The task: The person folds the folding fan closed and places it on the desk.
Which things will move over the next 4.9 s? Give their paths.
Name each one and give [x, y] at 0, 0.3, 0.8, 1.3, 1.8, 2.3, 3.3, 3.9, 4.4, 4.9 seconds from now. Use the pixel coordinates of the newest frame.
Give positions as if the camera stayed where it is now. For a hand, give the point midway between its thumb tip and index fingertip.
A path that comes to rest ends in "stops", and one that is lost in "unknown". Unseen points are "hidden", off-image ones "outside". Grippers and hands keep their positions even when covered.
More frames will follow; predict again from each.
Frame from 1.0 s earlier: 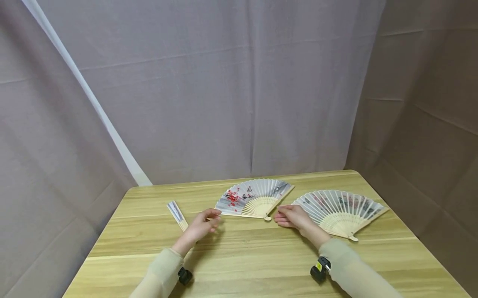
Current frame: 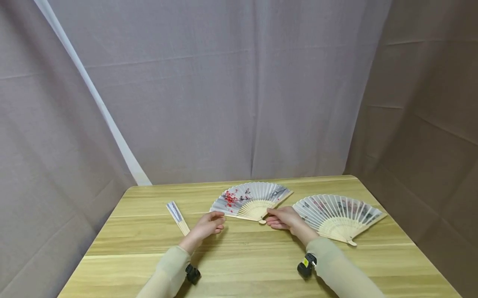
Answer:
folding fan with red blossoms: [252, 200] [251, 200] [251, 200] [251, 195] [248, 178] [244, 172] [244, 160] [243, 158] [242, 159] [242, 165]
left hand: [233, 217] [233, 217] [233, 216] [233, 216] [237, 208] [235, 199] [226, 187] [227, 184] [227, 184] [230, 187]
right hand: [275, 212] [274, 214] [273, 214] [272, 211] [268, 200] [267, 195] [269, 187] [269, 185] [268, 186] [268, 190]

